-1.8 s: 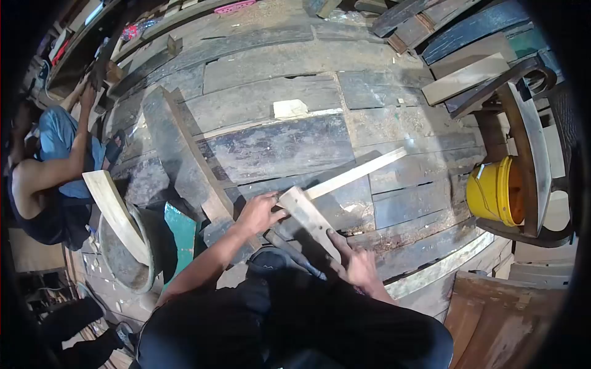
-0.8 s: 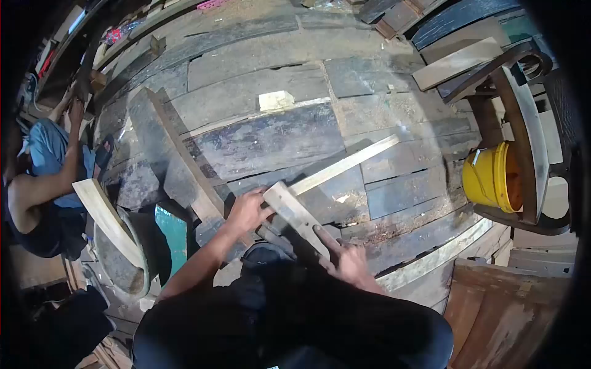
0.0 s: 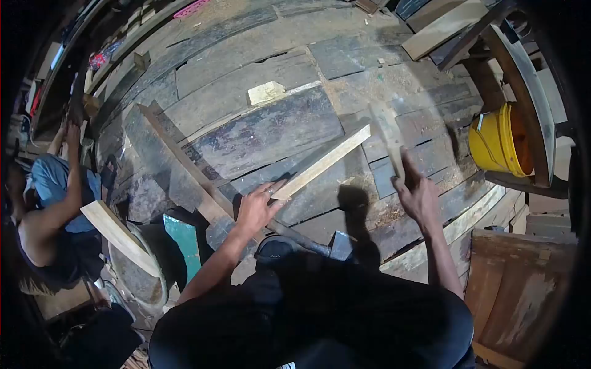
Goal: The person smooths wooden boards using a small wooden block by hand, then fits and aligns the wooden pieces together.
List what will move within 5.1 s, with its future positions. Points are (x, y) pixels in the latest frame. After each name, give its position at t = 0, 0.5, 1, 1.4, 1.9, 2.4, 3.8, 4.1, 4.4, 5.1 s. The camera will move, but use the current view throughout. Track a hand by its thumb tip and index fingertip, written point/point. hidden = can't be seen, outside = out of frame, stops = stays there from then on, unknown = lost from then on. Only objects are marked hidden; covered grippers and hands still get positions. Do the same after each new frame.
small wooden sanding block: (390, 138) (391, 142) (389, 144) (400, 140) (397, 141) (389, 140) (372, 153) (394, 141) (396, 139) (322, 190)
pale wooden board: (322, 163) (321, 156) (322, 156) (326, 152) (323, 154) (321, 156) (330, 151) (332, 151) (325, 155) (335, 149)
right hand: (397, 179)/(405, 152) (386, 181)/(399, 156) (378, 187)/(395, 160) (389, 181)/(400, 155) (389, 182)/(401, 154) (381, 185)/(393, 158) (381, 196)/(388, 168) (392, 180)/(407, 152) (397, 181)/(408, 152) (347, 227)/(339, 199)

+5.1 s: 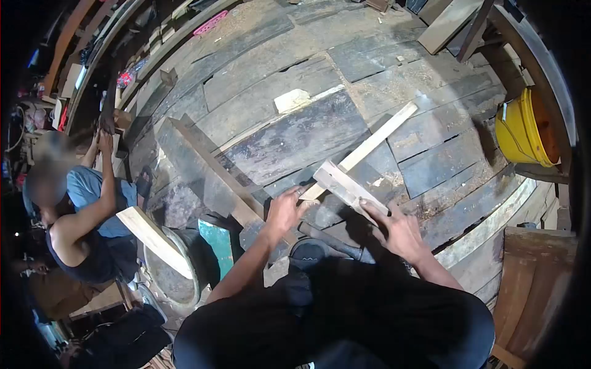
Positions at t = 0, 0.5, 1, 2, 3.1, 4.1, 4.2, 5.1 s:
small wooden sanding block: (350, 192) (387, 159) (406, 146) (408, 141) (409, 143) (422, 135) (418, 140) (387, 156)
pale wooden board: (362, 150) (356, 152) (356, 155) (347, 162) (346, 158) (354, 150) stops
left hand: (317, 203)/(309, 186) (298, 201)/(292, 201) (299, 202)/(294, 201) (299, 202)/(297, 197) (315, 194)/(310, 172) (307, 187)/(302, 169) (307, 187)/(302, 171) (313, 195)/(305, 179)
right hand: (376, 228)/(367, 200) (393, 201)/(397, 170) (406, 184)/(415, 155) (413, 180)/(419, 153) (405, 178)/(415, 150) (419, 177)/(429, 149) (410, 178)/(426, 150) (395, 196)/(397, 165)

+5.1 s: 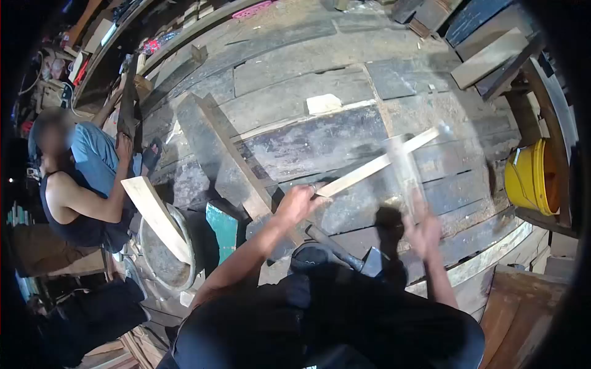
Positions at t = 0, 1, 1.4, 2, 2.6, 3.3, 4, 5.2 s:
small wooden sanding block: (406, 177) (389, 188) (422, 185) (423, 189) (423, 186) (425, 185) (419, 181) (361, 193)
pale wooden board: (377, 165) (376, 169) (363, 176) (372, 181) (375, 182) (374, 182) (368, 183) (378, 182)
left hand: (330, 201)/(324, 184) (330, 204)/(327, 185) (321, 204)/(332, 184) (326, 212)/(325, 175) (328, 216)/(326, 182) (329, 215)/(318, 178) (327, 216)/(316, 176) (326, 217)/(313, 174)
right hand: (406, 216)/(414, 188) (399, 229)/(403, 201) (410, 217)/(425, 193) (410, 217)/(427, 197) (416, 210)/(436, 190) (413, 208)/(433, 189) (409, 204)/(422, 183) (365, 222)/(369, 199)

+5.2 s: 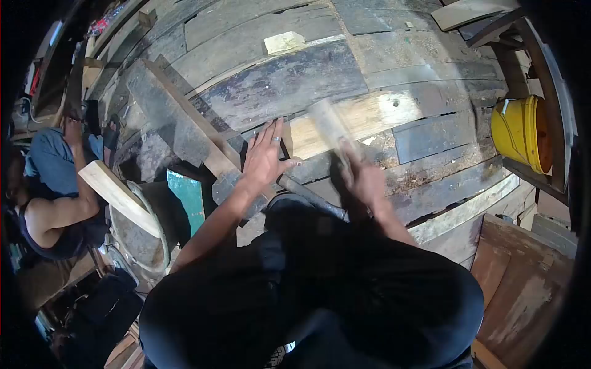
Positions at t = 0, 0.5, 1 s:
small wooden sanding block: (334, 135) (343, 133) (349, 142)
left hand: (297, 164)/(277, 118) (300, 138)/(294, 117) (304, 112)/(297, 112)
right hand: (342, 167)/(344, 141) (347, 168)/(352, 142) (351, 176)/(358, 148)

